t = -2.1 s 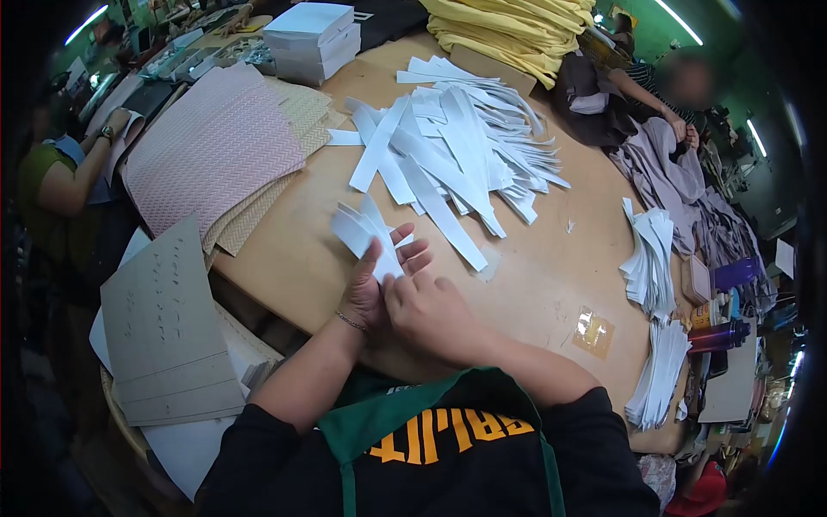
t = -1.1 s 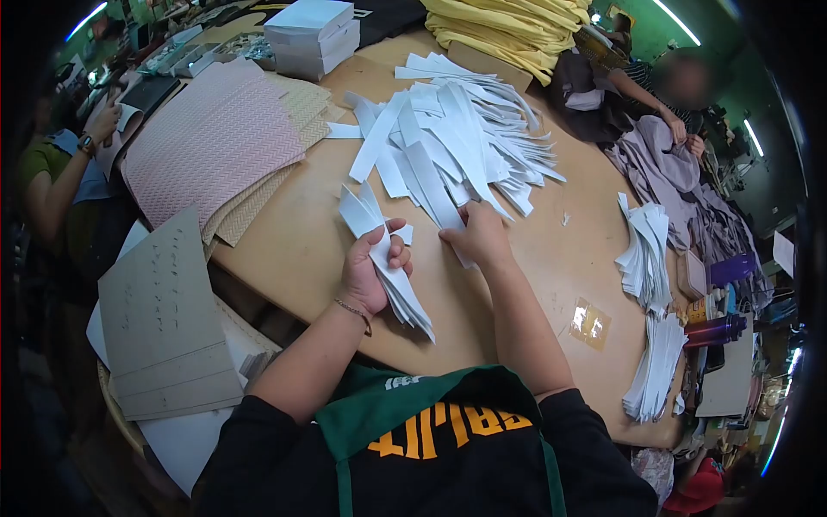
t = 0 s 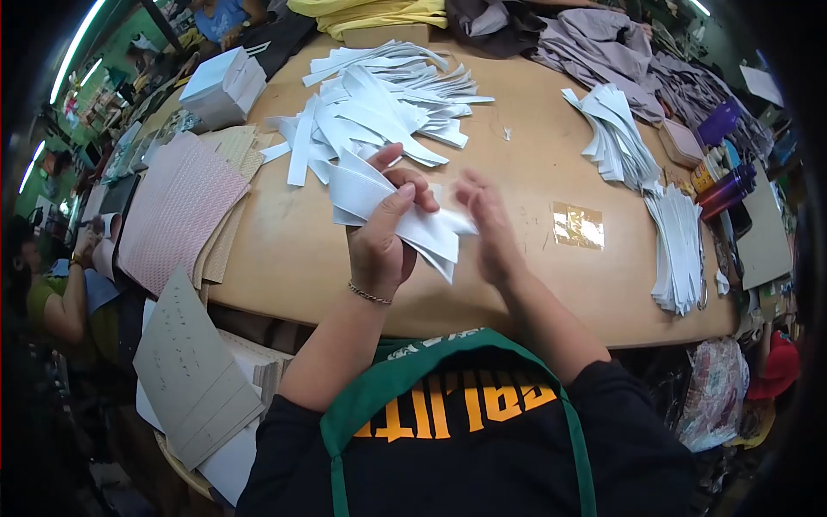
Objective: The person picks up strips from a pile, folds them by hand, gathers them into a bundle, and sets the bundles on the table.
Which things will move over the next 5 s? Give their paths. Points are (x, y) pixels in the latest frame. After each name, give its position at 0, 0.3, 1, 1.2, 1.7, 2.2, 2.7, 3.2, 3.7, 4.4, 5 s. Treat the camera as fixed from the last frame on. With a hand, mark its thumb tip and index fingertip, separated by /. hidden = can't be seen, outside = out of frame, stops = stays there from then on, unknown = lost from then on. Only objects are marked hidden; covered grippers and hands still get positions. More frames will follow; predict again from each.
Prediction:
bundle of white strips: (398, 215) (434, 211) (468, 223) (499, 209) (571, 234) (531, 190) stops
bundle of white strips: hidden hidden hidden hidden hidden (407, 132) (386, 199) (315, 209) (329, 207) (326, 204) (333, 199)
left hand: (410, 189)/(400, 148) (453, 193)/(450, 158) (496, 234)/(505, 195) (511, 189)/(511, 149) (376, 180)/(364, 167) (345, 192)/(345, 186) (372, 183)/(396, 180) (292, 185)/(323, 176) (305, 179)/(338, 170) (327, 179)/(344, 173) (326, 174)/(351, 172)
right hand: (470, 191)/(465, 173) (527, 179)/(480, 160) (489, 263)/(477, 235) (518, 258)/(510, 237) (584, 255)/(596, 244) (419, 143)/(419, 135) (409, 240)/(399, 225) (368, 116)/(379, 105) (358, 128)/(348, 120) (373, 110)/(386, 104) (367, 120)/(368, 117)

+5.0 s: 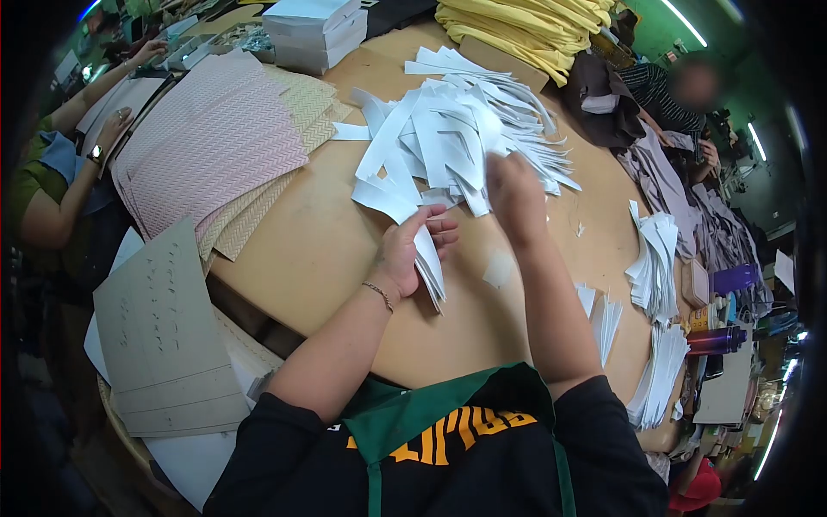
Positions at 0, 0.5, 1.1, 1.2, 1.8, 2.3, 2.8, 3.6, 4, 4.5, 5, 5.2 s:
bundle of white strips: (413, 233) (403, 230) (408, 233) (410, 235) (374, 229) (362, 227) (337, 226) (336, 222) (341, 220) (351, 215) (436, 277) (489, 306)
left hand: (422, 205)/(442, 210) (426, 212)/(437, 209) (415, 201)/(437, 209) (395, 194)/(436, 205) (378, 208)/(380, 184) (363, 204)/(365, 188) (327, 208)/(331, 188) (321, 201)/(331, 186) (309, 206)/(336, 185) (318, 201)/(344, 182) (460, 274)/(481, 268) (543, 319)/(551, 295)
right hand: (492, 171)/(492, 167) (487, 151)/(511, 151) (491, 122)/(493, 106) (472, 153)/(472, 135) (428, 152)/(442, 147) (449, 132)/(450, 128) (376, 146)/(406, 134) (378, 120)/(407, 117) (380, 130)/(408, 128) (366, 103)/(372, 82) (468, 338)/(494, 283) (527, 369)/(541, 327)

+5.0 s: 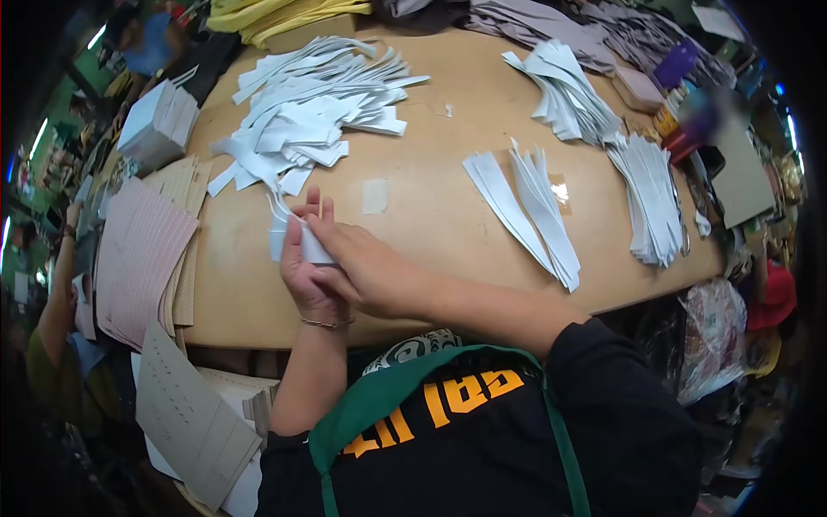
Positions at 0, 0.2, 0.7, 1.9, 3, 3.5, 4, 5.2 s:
bundle of white strips: (305, 240) (373, 235) (404, 204) (507, 189) stops
bundle of white strips: hidden hidden hidden hidden (253, 130) (274, 112) (274, 181) (240, 251)
left hand: (289, 228)/(305, 210) (382, 213)/(387, 187) (449, 186)/(413, 161) (312, 211)/(308, 196) (260, 240)/(261, 229) (274, 237)/(278, 225) (247, 192)/(279, 166) (218, 235)/(229, 220)
right hand: (324, 274)/(315, 215) (408, 271)/(400, 221) (450, 290)/(455, 235) (378, 186)/(380, 166) (271, 128)/(262, 115) (300, 108)/(299, 88) (261, 173)/(260, 162) (258, 157)/(271, 155)

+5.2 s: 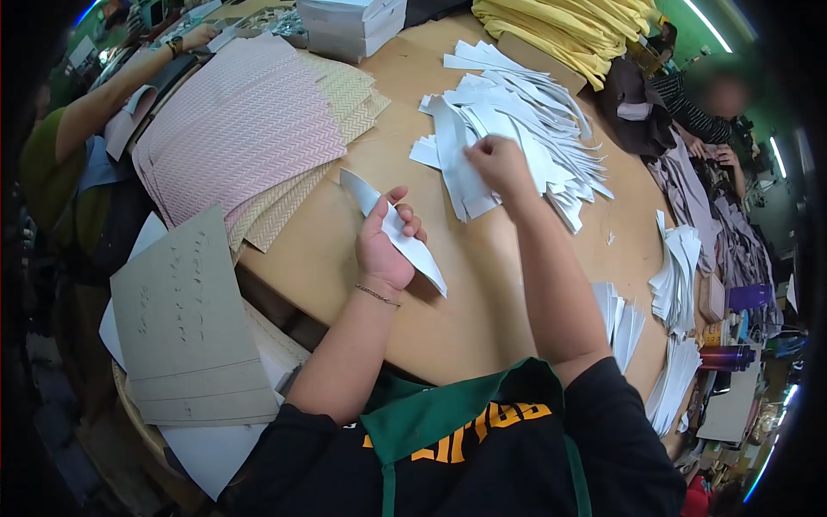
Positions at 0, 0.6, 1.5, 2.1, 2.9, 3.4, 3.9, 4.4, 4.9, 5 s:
bundle of white strips: (395, 233) (399, 234) (428, 233) (436, 233) (417, 242) (428, 225) (432, 240) (417, 239) (412, 233) (413, 231)
left hand: (384, 199)/(404, 191) (378, 203)/(399, 188) (414, 210)/(428, 193) (440, 214)/(443, 199) (416, 205)/(426, 196) (417, 205)/(430, 193) (413, 203)/(438, 196) (414, 210)/(417, 184) stops
right hand: (467, 152)/(475, 159) (439, 163)/(440, 144) (445, 232)/(456, 219) (444, 185)/(447, 175) (511, 173)/(526, 165) (438, 203)/(436, 175) (431, 234)/(431, 197) (498, 167)/(515, 165) (519, 153)/(537, 152) (519, 152)/(540, 146)

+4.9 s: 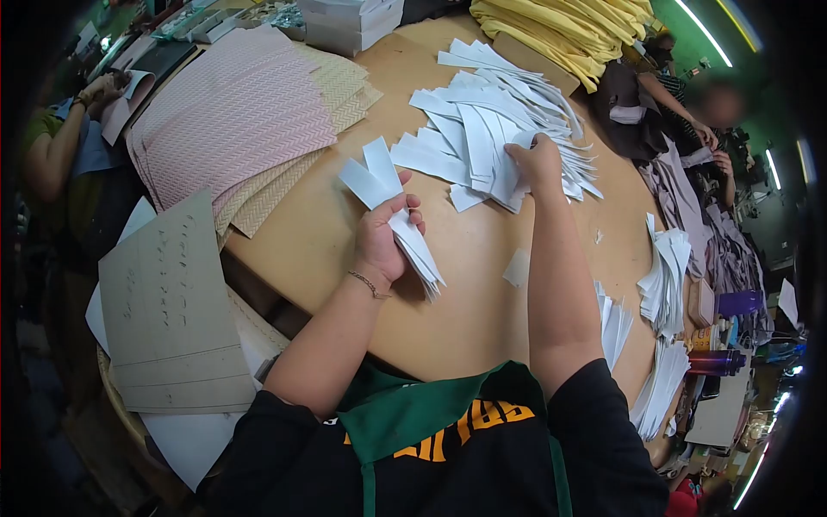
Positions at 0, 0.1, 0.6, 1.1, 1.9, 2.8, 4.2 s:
bundle of white strips: (397, 222) (398, 220) (399, 225) (412, 227) (425, 243) (528, 361) (613, 360)
left hand: (400, 197)/(406, 176) (404, 196)/(408, 176) (369, 179)/(406, 177) (417, 204)/(426, 193) (419, 190)/(438, 198) (521, 300)/(542, 278) (603, 322)/(594, 304)
right hand: (508, 148)/(527, 148) (508, 147)/(530, 143) (457, 171)/(450, 136) (494, 129)/(495, 105) (517, 161)/(515, 149) (594, 310)/(602, 308) (602, 368)/(631, 355)

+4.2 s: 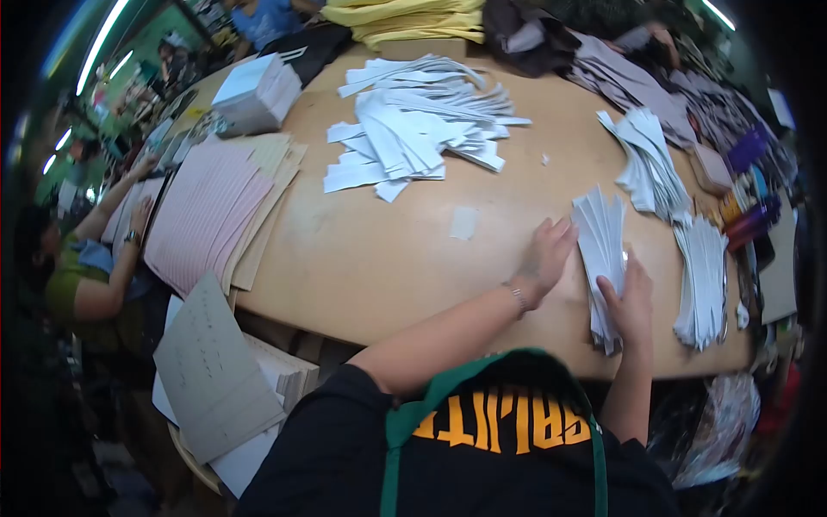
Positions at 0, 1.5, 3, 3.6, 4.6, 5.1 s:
bundle of white strips: (602, 265) (589, 230) stops
bundle of white strips: hidden (385, 232) (377, 250) (331, 233) stops
left hand: (568, 231)/(560, 221) (387, 220)/(384, 211) (366, 228)/(395, 223) (294, 222)/(322, 201) (326, 217)/(342, 208) (322, 218)/(335, 205)
right hand: (603, 281)/(631, 253) (390, 213)/(389, 213) (376, 113)/(386, 123) (338, 126)/(343, 120) (354, 137)/(356, 121) (373, 144)/(398, 128)

